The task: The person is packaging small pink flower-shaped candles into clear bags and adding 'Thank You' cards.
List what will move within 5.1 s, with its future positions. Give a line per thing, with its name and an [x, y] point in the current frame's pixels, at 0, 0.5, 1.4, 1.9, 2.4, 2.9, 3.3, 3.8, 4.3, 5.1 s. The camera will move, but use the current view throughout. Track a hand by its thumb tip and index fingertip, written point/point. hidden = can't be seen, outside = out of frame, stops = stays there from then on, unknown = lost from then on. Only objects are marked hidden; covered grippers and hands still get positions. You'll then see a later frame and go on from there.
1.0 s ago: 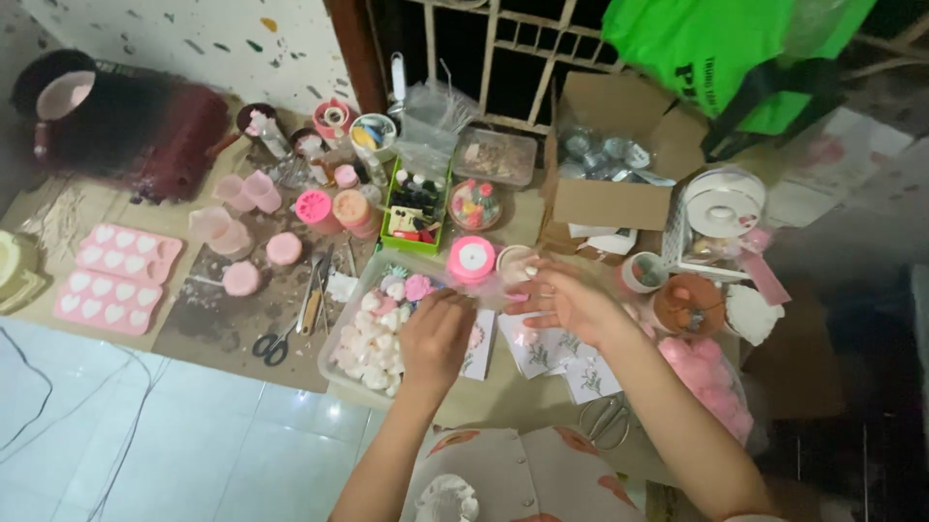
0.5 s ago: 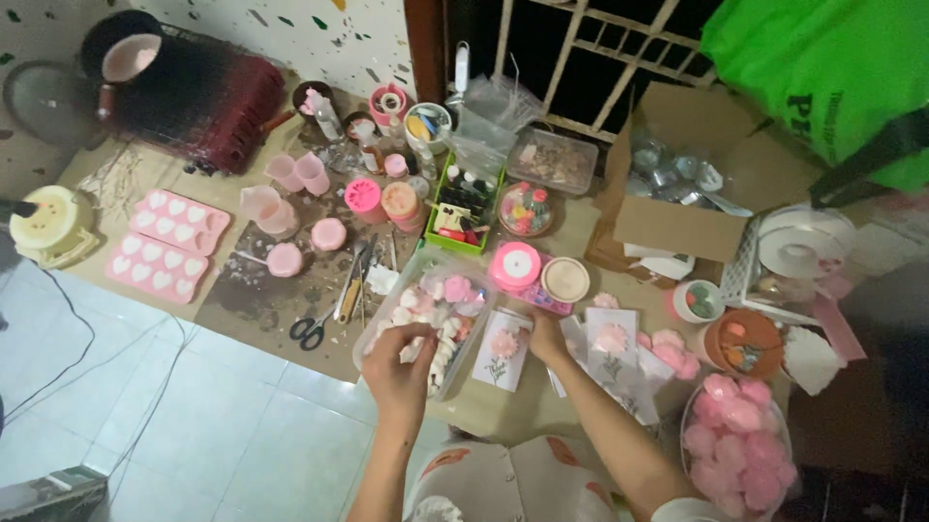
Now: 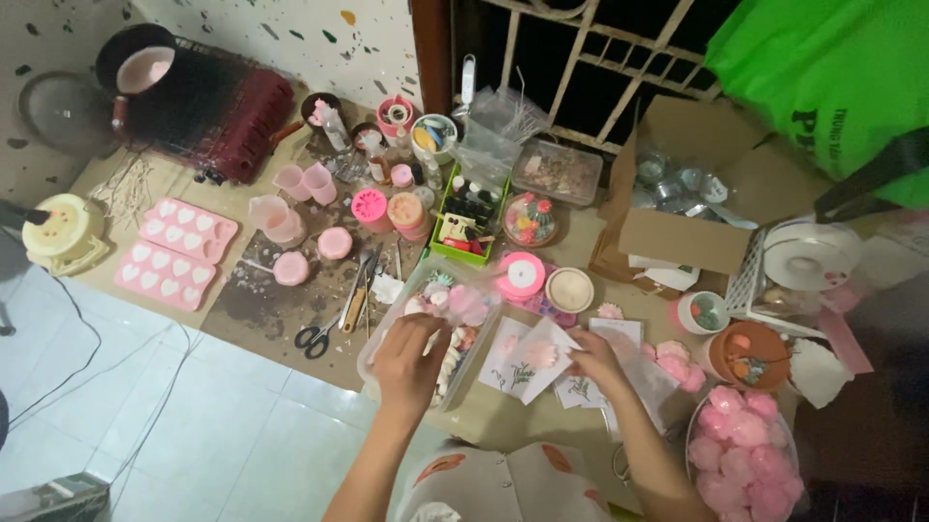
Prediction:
thank-you card with pink flower candle: [540, 360] [641, 365] [696, 395] [689, 399] [687, 400] [696, 407] [711, 409] [767, 427] [869, 426] [865, 425]
small clear plastic bag: [433, 307] [465, 310] [509, 332] [596, 336] [630, 348] [653, 367] [665, 369] [702, 368] [755, 351] [768, 354]
left hand: [443, 331]/[436, 323] [494, 339]/[508, 324] [552, 378]/[569, 362] [588, 403]/[605, 367] [627, 409]/[631, 364] [601, 352]/[600, 350] [624, 361]/[627, 359] [662, 332]/[673, 329] [720, 329]/[723, 319] [752, 326]/[748, 317]
right hand: [568, 351]/[564, 338] [703, 385]/[697, 353] [725, 431]/[728, 403] [693, 421]/[700, 409] [680, 417]/[695, 415] [695, 410]/[732, 370] [708, 391]/[711, 357] [775, 380]/[774, 355] [833, 357]/[855, 339] [728, 395]/[754, 370]

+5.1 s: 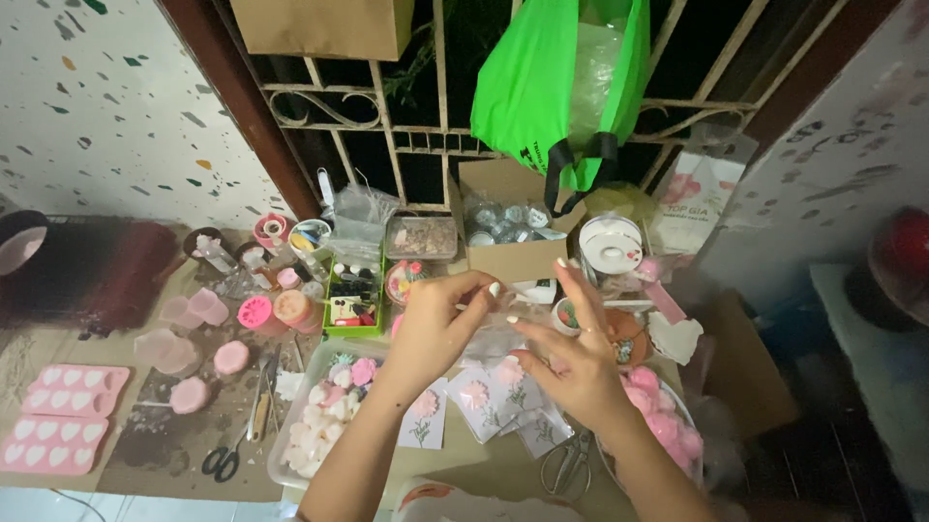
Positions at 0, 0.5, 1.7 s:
thank-you card with pink flower candle: [511, 322] [523, 321] [571, 327]
small clear plastic bag: [520, 310] [524, 316] [582, 313]
left hand: [490, 292]/[496, 289] [501, 310]/[507, 306] [484, 319]/[526, 308]
right hand: [517, 353]/[518, 326] [521, 346]/[519, 337] [636, 281]/[605, 261]

